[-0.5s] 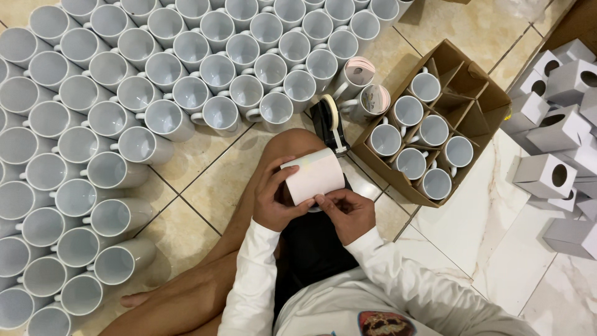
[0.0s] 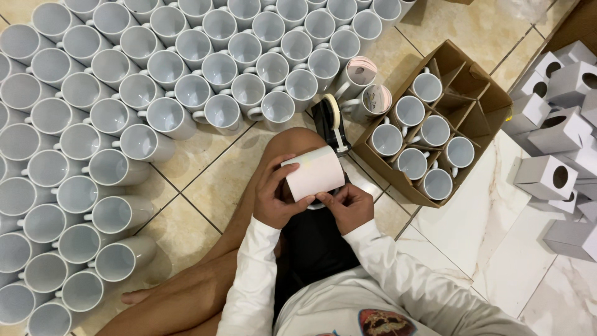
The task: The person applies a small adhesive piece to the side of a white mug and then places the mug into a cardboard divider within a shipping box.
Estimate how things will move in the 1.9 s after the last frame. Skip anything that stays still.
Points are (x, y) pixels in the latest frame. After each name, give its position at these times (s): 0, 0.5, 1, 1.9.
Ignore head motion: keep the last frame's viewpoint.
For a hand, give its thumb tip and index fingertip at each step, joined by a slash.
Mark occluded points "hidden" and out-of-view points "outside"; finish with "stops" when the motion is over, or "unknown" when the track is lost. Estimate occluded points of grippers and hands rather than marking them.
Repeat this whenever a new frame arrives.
white mug wrapped in paper: (314, 175) (316, 175) (319, 178) (322, 193)
left hand: (314, 195)/(295, 164) (316, 198)/(299, 167) (322, 200)/(277, 157) (319, 215)/(289, 163)
right hand: (320, 192)/(334, 202) (320, 191)/(344, 196) (346, 171)/(349, 163) (316, 190)/(314, 192)

